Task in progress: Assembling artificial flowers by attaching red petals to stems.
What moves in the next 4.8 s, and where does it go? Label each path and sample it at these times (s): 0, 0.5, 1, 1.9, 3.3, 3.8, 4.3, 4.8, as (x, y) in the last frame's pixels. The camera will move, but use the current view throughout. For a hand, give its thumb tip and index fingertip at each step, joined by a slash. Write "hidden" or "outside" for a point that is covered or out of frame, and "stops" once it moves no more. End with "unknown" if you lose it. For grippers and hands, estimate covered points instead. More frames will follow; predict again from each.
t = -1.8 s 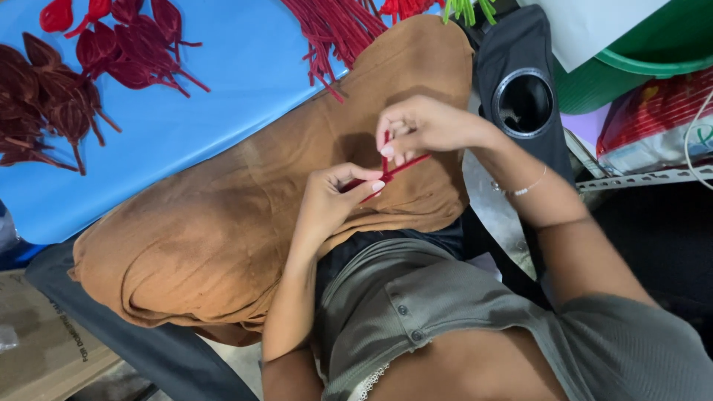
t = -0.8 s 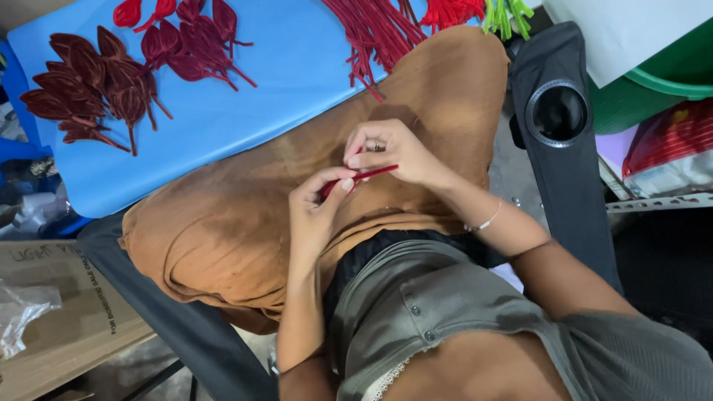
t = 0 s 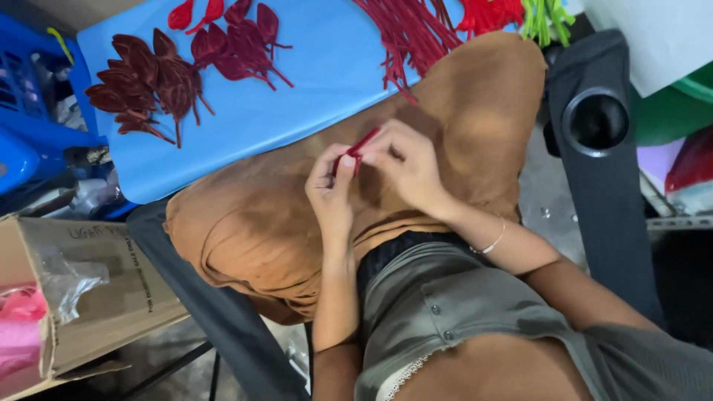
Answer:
dark red pipe-cleaner petal: (348, 155) (374, 182) (346, 151) (365, 157) (371, 167) (380, 176) stops
left hand: (349, 155)/(349, 148) (380, 181)/(379, 176) (352, 148)/(349, 142) (370, 159)/(365, 161) (374, 168)/(371, 155) (375, 176)/(380, 154) (371, 178)/(374, 149) (368, 174)/(376, 150)
right hand: (361, 154)/(361, 156) (374, 169)/(374, 165) (356, 144)/(354, 148) (373, 149)/(370, 148) (376, 186)/(375, 181) (382, 175)/(378, 167) stops

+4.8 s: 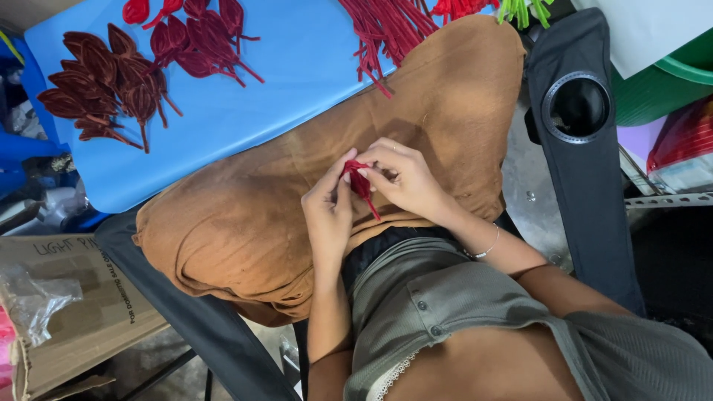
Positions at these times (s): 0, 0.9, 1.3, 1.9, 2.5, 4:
dark red pipe-cleaner petal: (358, 178) (369, 188) (370, 186) (366, 175) (366, 173) (363, 161)
left hand: (345, 176)/(352, 150) (367, 177)/(366, 168) (369, 182)/(372, 170) (356, 174)/(359, 157) (351, 172)/(358, 152) (360, 169)/(353, 158)
right hand: (363, 170)/(355, 164) (370, 169)/(369, 163) (370, 167)/(373, 164) (368, 163)/(365, 157) (362, 171)/(363, 164) (366, 152)/(360, 144)

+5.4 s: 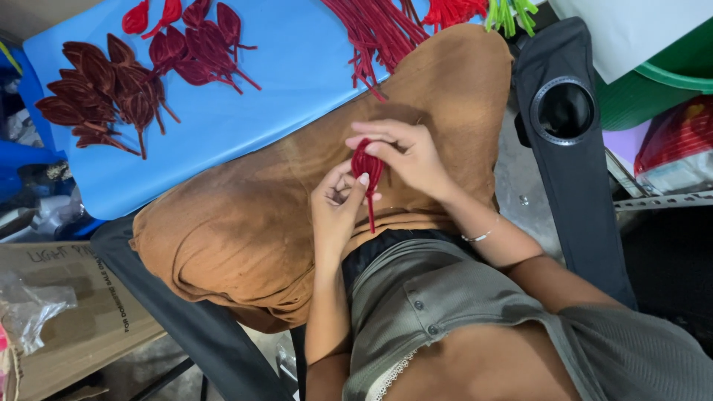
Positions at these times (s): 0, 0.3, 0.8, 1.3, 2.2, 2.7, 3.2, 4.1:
dark red pipe-cleaner petal: (368, 168) (374, 179) (354, 168) (358, 169) (362, 154) (375, 148) (381, 150) (390, 143)
left hand: (364, 176)/(364, 160) (369, 185)/(372, 170) (352, 175)/(356, 169) (340, 170)/(342, 149) (347, 153)/(352, 139) (356, 149)/(353, 135) (359, 153)/(371, 120) (380, 147)/(389, 117)
right hand: (362, 143)/(351, 140) (369, 154)/(360, 155) (356, 163)/(353, 144) (368, 152)/(355, 149) (373, 142)/(362, 134) (370, 143)/(367, 132) (370, 150)/(368, 132) (376, 144)/(375, 131)

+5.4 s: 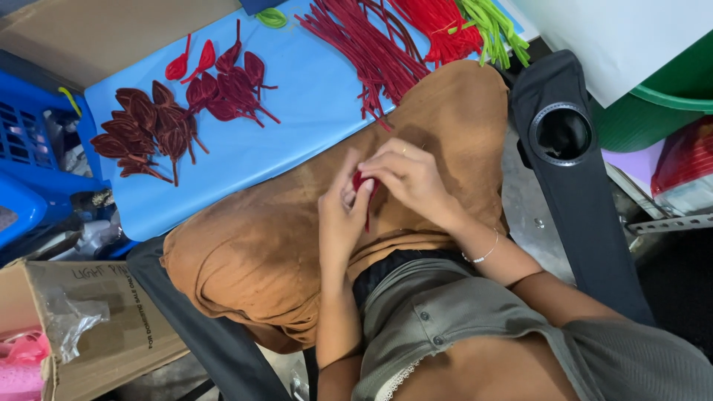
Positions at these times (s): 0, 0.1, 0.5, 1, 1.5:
dark red pipe-cleaner petal: (364, 184) (373, 186) (372, 186) (379, 197) (376, 189)
left hand: (366, 186)/(355, 160) (374, 182)/(384, 182) (374, 185)/(386, 181) (385, 191)/(395, 195) (381, 190)/(396, 214)

